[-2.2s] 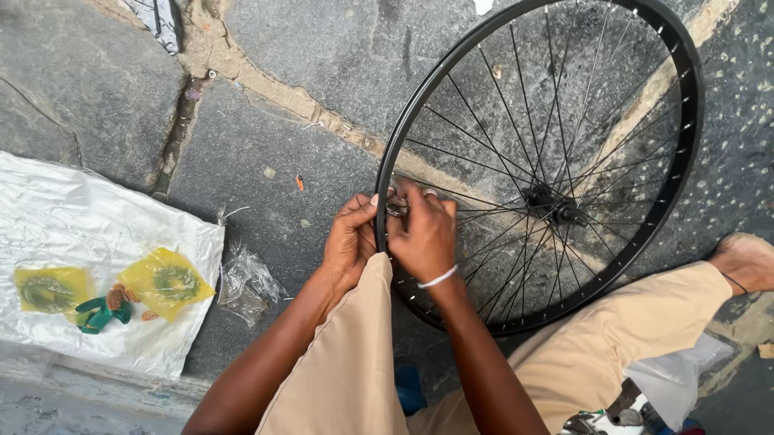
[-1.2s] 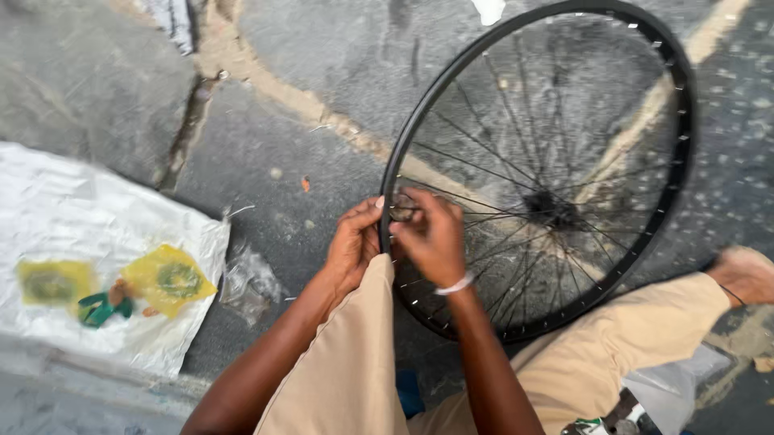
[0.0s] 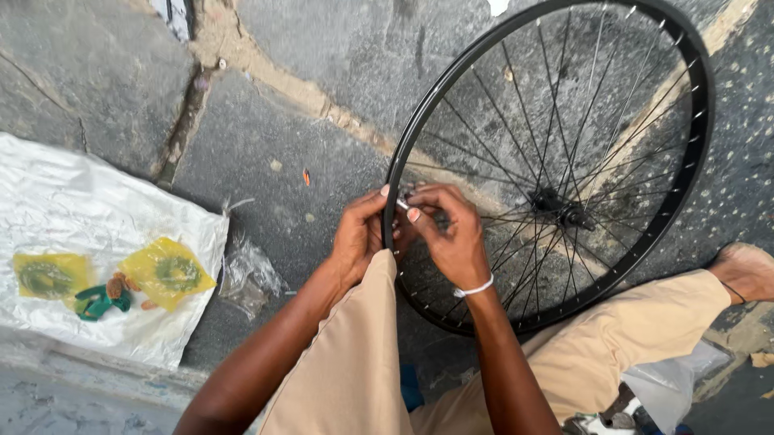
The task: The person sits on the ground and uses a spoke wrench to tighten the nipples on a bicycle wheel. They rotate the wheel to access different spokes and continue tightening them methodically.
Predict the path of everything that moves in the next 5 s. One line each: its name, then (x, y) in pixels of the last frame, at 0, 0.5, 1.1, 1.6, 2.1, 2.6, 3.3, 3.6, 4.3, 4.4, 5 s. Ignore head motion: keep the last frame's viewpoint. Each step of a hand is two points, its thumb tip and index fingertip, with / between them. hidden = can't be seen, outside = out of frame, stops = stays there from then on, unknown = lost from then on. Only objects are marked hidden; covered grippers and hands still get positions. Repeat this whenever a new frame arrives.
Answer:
round metal spoke wrench: (405, 199) (413, 199) (413, 202) (409, 204) (414, 199) (412, 203) (413, 204) (414, 203) (441, 193) (428, 193) (414, 194)
left hand: (385, 188)/(396, 200) (392, 189)/(405, 196) (393, 192)/(407, 190) (389, 192)/(403, 196) (391, 191)/(407, 193) (394, 187)/(410, 195) (393, 192)/(406, 189) (394, 192)/(411, 190) (389, 180)/(394, 195) (387, 181)/(394, 193) (389, 182)/(401, 196)
right hand: (409, 209)/(411, 196) (412, 213)/(424, 182) (419, 210)/(431, 177) (413, 218)/(420, 207) (413, 213)/(423, 180) (416, 213)/(420, 198) (411, 226)/(422, 210) (410, 223)/(416, 212) (437, 198)/(447, 176) (416, 210)/(421, 180) (420, 195)/(418, 188)

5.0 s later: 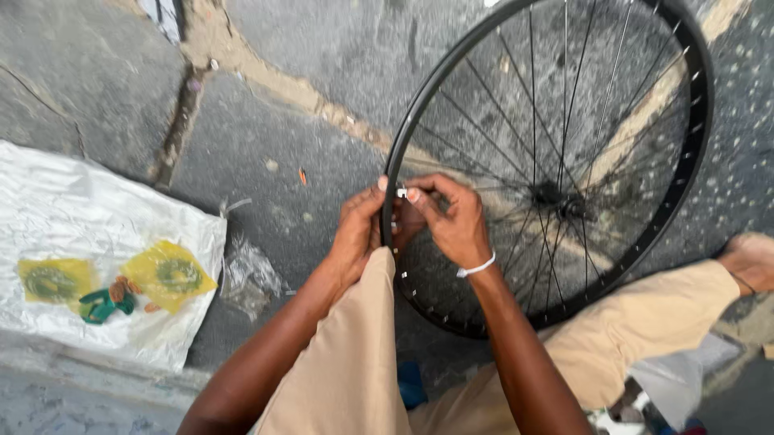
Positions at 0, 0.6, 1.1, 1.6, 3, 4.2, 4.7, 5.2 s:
black spoked bicycle wheel: (555, 191) (549, 189) (550, 192) (549, 193) (542, 192) (543, 192) (478, 205) (470, 218)
round metal spoke wrench: (405, 193) (406, 191) (404, 194) (404, 196) (401, 190) (399, 199) (463, 305) (587, 380)
left hand: (381, 183)/(394, 196) (380, 184)/(400, 189) (384, 180)/(397, 189) (383, 179)/(396, 191) (379, 179)/(390, 190) (376, 177)/(383, 186) (359, 164)/(373, 156) (469, 158)/(426, 98)
right hand: (411, 194)/(410, 188) (404, 193)/(415, 179) (406, 201)/(414, 191) (399, 205)/(411, 195) (400, 196)/(408, 183) (393, 212)/(404, 191) (457, 323)/(464, 307) (584, 404)/(592, 379)

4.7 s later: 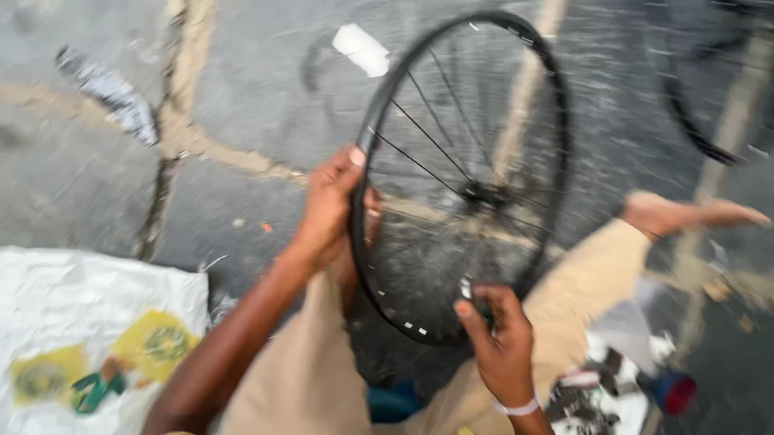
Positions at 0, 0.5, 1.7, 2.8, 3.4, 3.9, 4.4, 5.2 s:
black spoked bicycle wheel: (474, 188) (444, 174) (651, 255) (543, 209) (568, 231) (566, 234) (573, 237) (527, 200)
round metal spoke wrench: (467, 289) (588, 350) (543, 362) (418, 308) (416, 323) (427, 320) (425, 308) (383, 282)
left hand: (361, 154)/(376, 149) (420, 102)/(392, 67) (466, 348)/(457, 270) (373, 325)/(350, 269) (386, 333)/(384, 298) (386, 332)/(386, 318) (398, 333)/(402, 300) (333, 284)/(347, 285)
right hand: (461, 305)/(469, 292) (585, 374)/(595, 351) (543, 399)/(545, 320) (411, 347)/(418, 294) (409, 352)/(421, 295) (441, 336)/(442, 287) (425, 334)/(420, 281) (410, 314)/(384, 243)

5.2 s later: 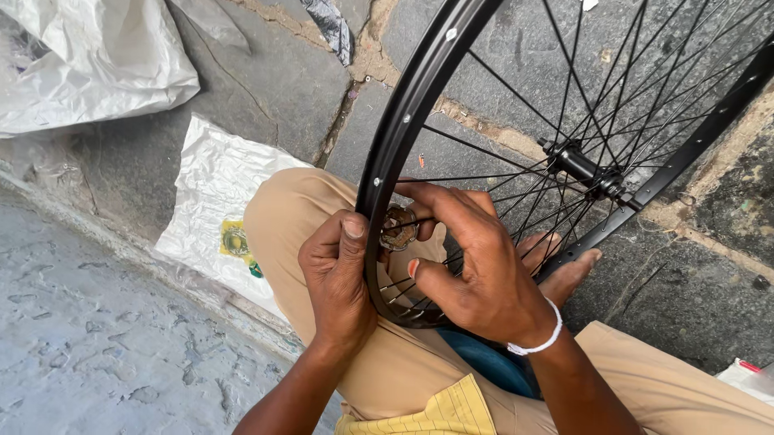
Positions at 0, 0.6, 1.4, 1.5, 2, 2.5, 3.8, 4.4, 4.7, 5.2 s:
black spoked bicycle wheel: (576, 162) (581, 171) (577, 167) (581, 167) (585, 197) (552, 191) (633, 192) (643, 181) (647, 185) (632, 178)
round metal spoke wrench: (397, 227) (403, 244) (403, 235) (402, 234) (482, 222) (500, 237) (461, 237) (469, 222) (492, 212) (467, 220)
left hand: (350, 219)/(375, 239) (358, 230)/(371, 219) (355, 228)/(368, 218) (357, 226)/(369, 216) (166, 186)/(159, 188) (272, 247)/(277, 238) (445, 425)/(455, 382) (431, 422)/(445, 387) (408, 374)/(419, 348) (429, 305)/(439, 290)
right hand: (422, 268)/(402, 189) (418, 241)/(430, 214) (418, 260)/(423, 244) (419, 235)/(411, 191) (461, 257)/(475, 214) (487, 245)/(504, 216) (453, 267)/(471, 234) (459, 257)/(480, 224) (481, 241)/(500, 215) (451, 248)/(482, 225)

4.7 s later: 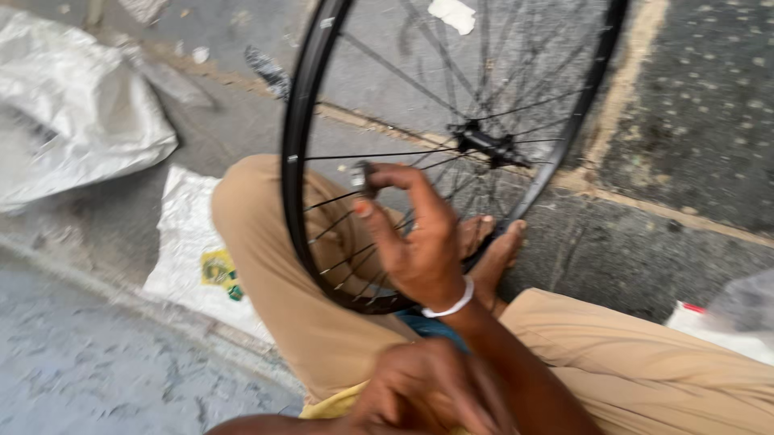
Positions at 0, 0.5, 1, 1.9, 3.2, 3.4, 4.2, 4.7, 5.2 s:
black spoked bicycle wheel: (476, 138) (475, 137) (464, 140) (502, 162) (498, 161) (495, 160) (498, 156) (502, 161) (489, 153)
round metal spoke wrench: (364, 179) (346, 188) (362, 185) (338, 255) (345, 250) (339, 251) (345, 243) (333, 239) (387, 237)
left hand: (306, 315)/(325, 300) (318, 257)/(338, 251) (257, 132)/(284, 134) (295, 266)/(309, 237) (302, 250)/(319, 236) (301, 242)/(319, 235) (307, 247)/(323, 233) (302, 243)/(314, 229) (285, 207)/(317, 216)
right hand: (358, 203)/(374, 181) (338, 212)/(360, 191) (358, 207)/(368, 186) (346, 291)/(340, 237) (358, 255)/(348, 211) (356, 273)/(352, 239) (355, 253)/(347, 211) (355, 275)/(344, 225) (377, 255)/(401, 237)

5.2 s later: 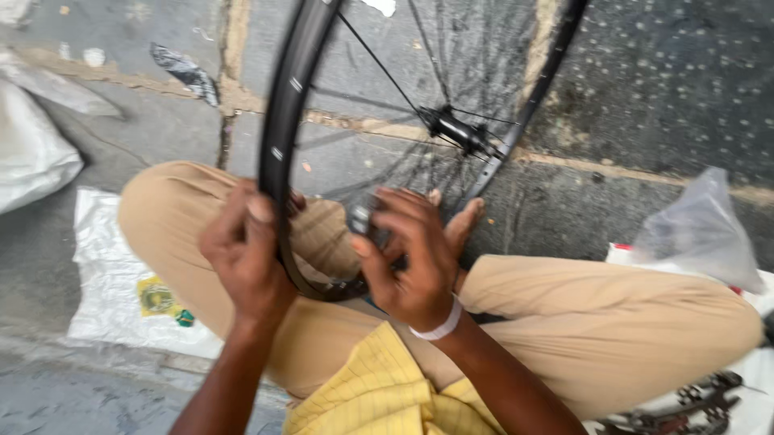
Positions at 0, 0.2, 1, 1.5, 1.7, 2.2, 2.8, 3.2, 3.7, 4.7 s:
black spoked bicycle wheel: (452, 126) (464, 134) (461, 137) (462, 136) (464, 144) (466, 141) (466, 136) (464, 136) (464, 139) (454, 135)
round metal spoke wrench: (364, 219) (374, 237) (319, 244) (322, 247) (332, 252) (328, 260) (328, 243) (329, 243) (322, 246) (316, 204)
left hand: (257, 200)/(288, 208) (291, 250)/(315, 258) (283, 243)/(299, 247) (286, 250)/(307, 247) (293, 258)/(309, 239) (293, 254)/(305, 239) (290, 247)/(305, 241) (284, 251)/(301, 233) (284, 246)/(300, 235) (248, 211)/(265, 208)
right hand: (357, 239)/(379, 218) (371, 254)/(390, 223) (332, 260)/(334, 222) (339, 267)/(338, 249) (335, 254)/(331, 214) (343, 247)/(326, 200) (345, 263)/(340, 233) (335, 255)/(338, 218) (334, 272)/(324, 232) (318, 219)/(319, 175)

